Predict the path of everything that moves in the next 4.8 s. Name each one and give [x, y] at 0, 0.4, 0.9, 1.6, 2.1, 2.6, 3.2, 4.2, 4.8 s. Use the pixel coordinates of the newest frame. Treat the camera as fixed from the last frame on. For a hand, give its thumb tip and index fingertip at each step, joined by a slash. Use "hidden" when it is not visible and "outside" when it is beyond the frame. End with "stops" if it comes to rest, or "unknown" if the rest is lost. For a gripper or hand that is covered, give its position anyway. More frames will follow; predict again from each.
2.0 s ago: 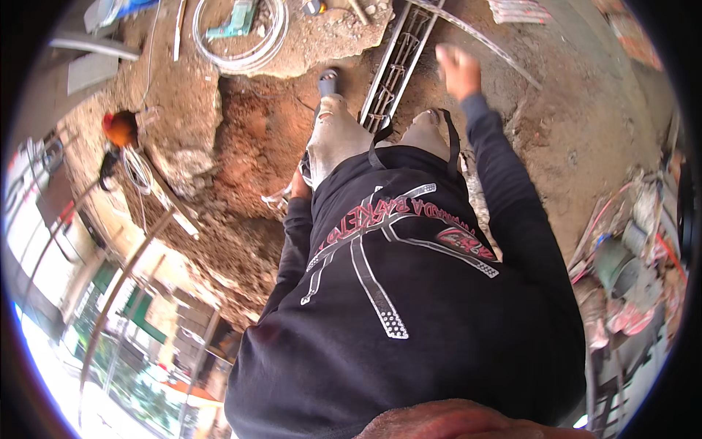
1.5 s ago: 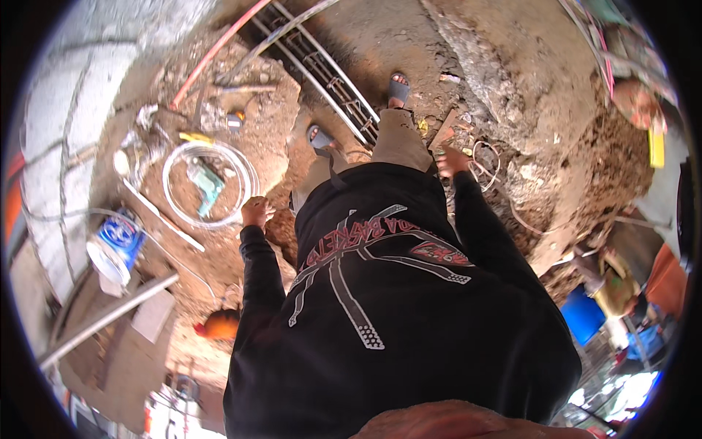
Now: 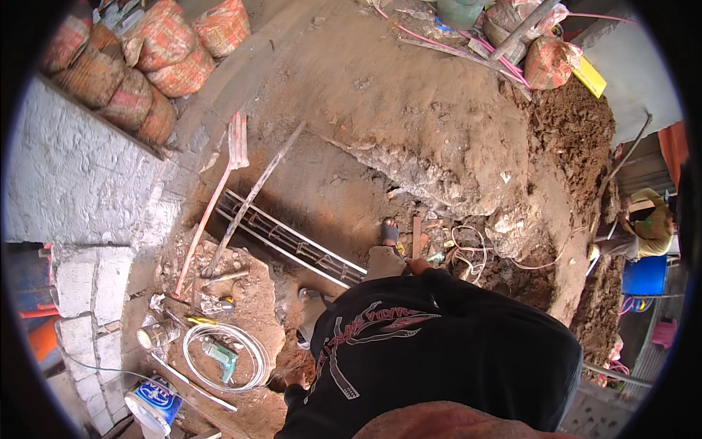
long gray wooden stick: [458, 53] [458, 53] [458, 53] [446, 51] [417, 116] hidden hidden hidden hidden
brown wooden slat: [417, 236] [417, 236] [417, 236] [417, 236] [417, 236] [417, 236] [417, 236] [387, 221] [349, 291]
left hand: [302, 370]/[300, 370] [325, 226]/[320, 219] [407, 115]/[396, 103] [406, 118]/[395, 106] [399, 113]/[390, 103] [349, 225]/[344, 232] [336, 309]/[328, 306] [377, 243]/[365, 237] [342, 304]/[336, 305]
right hand: [406, 264]/[407, 263] [447, 182]/[447, 182] [484, 85]/[487, 80] [477, 93]/[478, 96] [443, 159]/[444, 159] [482, 149]/[479, 147] [420, 256]/[424, 256] [384, 206]/[374, 199] [364, 264]/[367, 261]

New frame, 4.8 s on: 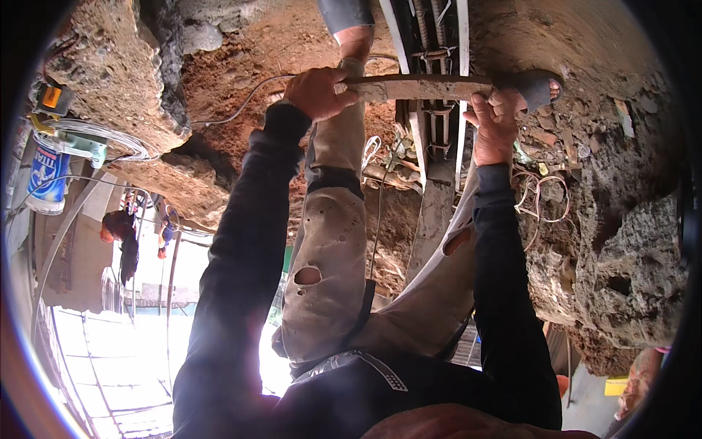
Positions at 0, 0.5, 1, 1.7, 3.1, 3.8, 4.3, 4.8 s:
brown wooden slat: [395, 88] [395, 45] [428, 39] [441, 45] [408, 43] [406, 26] [424, 24] [415, 19]
left hand: [355, 96]/[347, 78] [363, 50]/[348, 37] [401, 31]/[392, 19] [421, 15]/[407, 13] [398, 41]/[387, 29] [398, 26]/[385, 15] [397, 18]/[389, 4] [387, 22]/[384, 3]
right hand: [478, 95]/[486, 87] [466, 49]/[485, 46] [479, 42]/[488, 37] [481, 45]/[490, 38] [466, 37]/[479, 28] [471, 14]/[486, 9] [484, 15]/[490, 8] [485, 14]/[496, 10]

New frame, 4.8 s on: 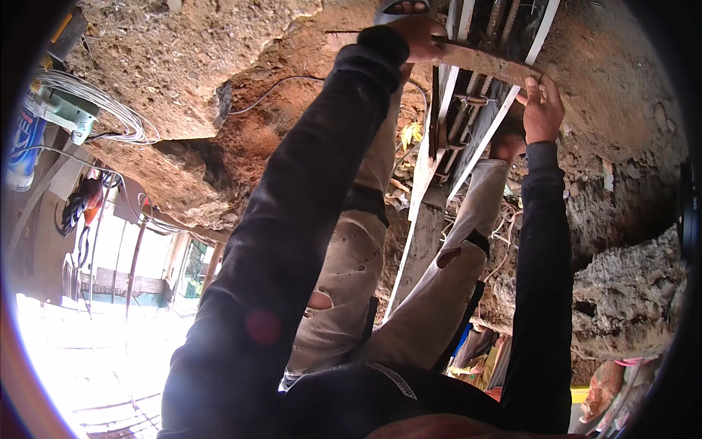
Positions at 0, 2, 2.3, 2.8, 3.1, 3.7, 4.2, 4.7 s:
brown wooden slat: [450, 53] [511, 401] outside [572, 390] [552, 308] [523, 316] [467, 259] [468, 260]
short wooden slat piece: hidden hidden hidden hidden outside [500, 218] [445, 60] [474, 80]
left hand: [442, 58]/[440, 36] [520, 418]/[536, 391] outside [541, 416]/[568, 406] unknown
right hand: [528, 77]/[534, 73] [513, 402]/[514, 380] outside/[543, 428] [559, 403]/[571, 373] [553, 325]/[551, 294] [540, 319]/[522, 299] [487, 250]/[461, 247] [489, 251]/[463, 246]

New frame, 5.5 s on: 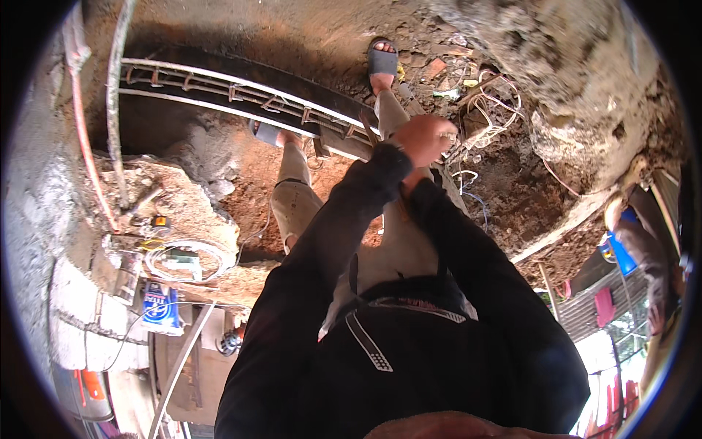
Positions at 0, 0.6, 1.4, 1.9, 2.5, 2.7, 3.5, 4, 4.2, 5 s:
brown wooden slat: [371, 132] [399, 166] [319, 293] [340, 227] [328, 201] [331, 219] [237, 227] [243, 207] [248, 212] [250, 219]
claw hammer: [142, 202] [142, 202] [142, 202] [142, 202] [142, 202] [142, 202] [145, 189] [126, 220] [165, 255] [195, 296]
left hand: [442, 136]/[447, 127] [329, 240]/[327, 195] [291, 299]/[275, 277] [333, 246]/[305, 219] [326, 223]/[306, 214] [333, 234]/[315, 223] [252, 240]/[258, 232] [261, 213]/[264, 217] [268, 217]/[270, 222] [269, 225]/[268, 225]
right hand: [390, 151]/[385, 147] [438, 185]/[417, 129] [363, 335]/[373, 241] [372, 245]/[372, 189] [338, 208]/[342, 153] [342, 230]/[339, 181] [153, 177]/[146, 163] [133, 208]/[132, 201] [180, 232]/[175, 232] [195, 290]/[206, 275]

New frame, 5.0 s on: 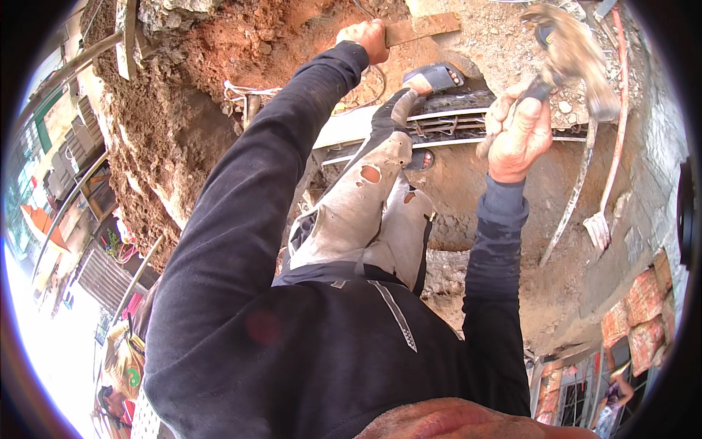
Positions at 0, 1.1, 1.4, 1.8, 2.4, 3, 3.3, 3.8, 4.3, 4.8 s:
brown wooden slat: [408, 31] [426, 12] [425, 9] [427, 12] [434, 9] [390, 31] [389, 32] [367, 53] [399, 40] [395, 62]
claw hammer: [537, 90] [488, 8] [454, 28] [512, 15] [471, 25] [475, 78] [533, 74] [479, 80] [487, 95] [427, 64]
left hand: [381, 45]/[375, 30] outside outside outside outside [360, 43]/[356, 37] [362, 41]/[357, 34] [346, 69]/[342, 62] [387, 64]/[387, 62] [384, 63]/[377, 68]
right hand: [533, 96]/[503, 86] [516, 24]/[485, 32] [466, 35]/[477, 47] [519, 32]/[477, 21] [489, 33]/[490, 45] [472, 91]/[467, 102] [483, 70]/[472, 68] [488, 96]/[464, 91] [491, 111]/[473, 115] [431, 79]/[434, 89]

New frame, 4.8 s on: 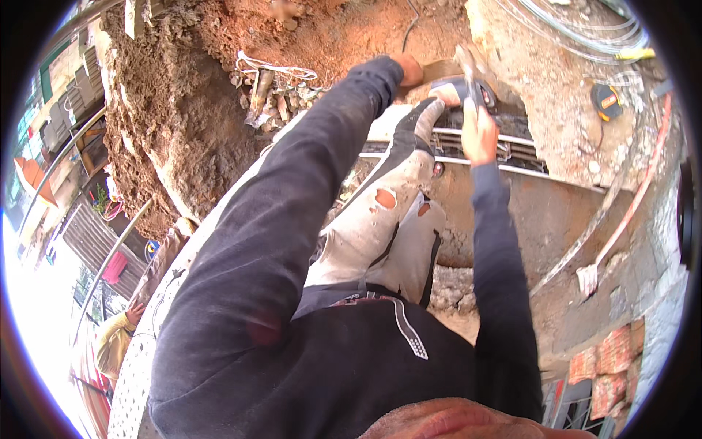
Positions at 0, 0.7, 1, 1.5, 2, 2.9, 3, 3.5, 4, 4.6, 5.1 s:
brown wooden slat: [433, 72] [450, 118] [496, 218] [462, 342] [437, 401] [426, 193] [428, 167] [425, 132] stops
claw hammer: [474, 90] [549, 129] [578, 150] [578, 150] [578, 150] hidden hidden hidden hidden hidden hidden
left hand: [423, 72]/[412, 73] [413, 133]/[421, 103] [453, 242]/[470, 209] [439, 329]/[456, 327] [431, 418]/[472, 385] [426, 163]/[437, 154] [426, 141]/[427, 132] [421, 112]/[424, 107] [426, 115]/[428, 109] [425, 115]/[427, 109] [420, 111]/[420, 110]
right hand: [473, 105]/[470, 113] [520, 164]/[559, 123] [514, 225]/[531, 210] [459, 356]/[471, 356] [477, 357]/[478, 340] [428, 224]/[428, 214] [431, 199]/[432, 192] [432, 155]/[432, 152] [432, 156]/[433, 154] [435, 159]/[435, 156] [431, 155]/[435, 154]

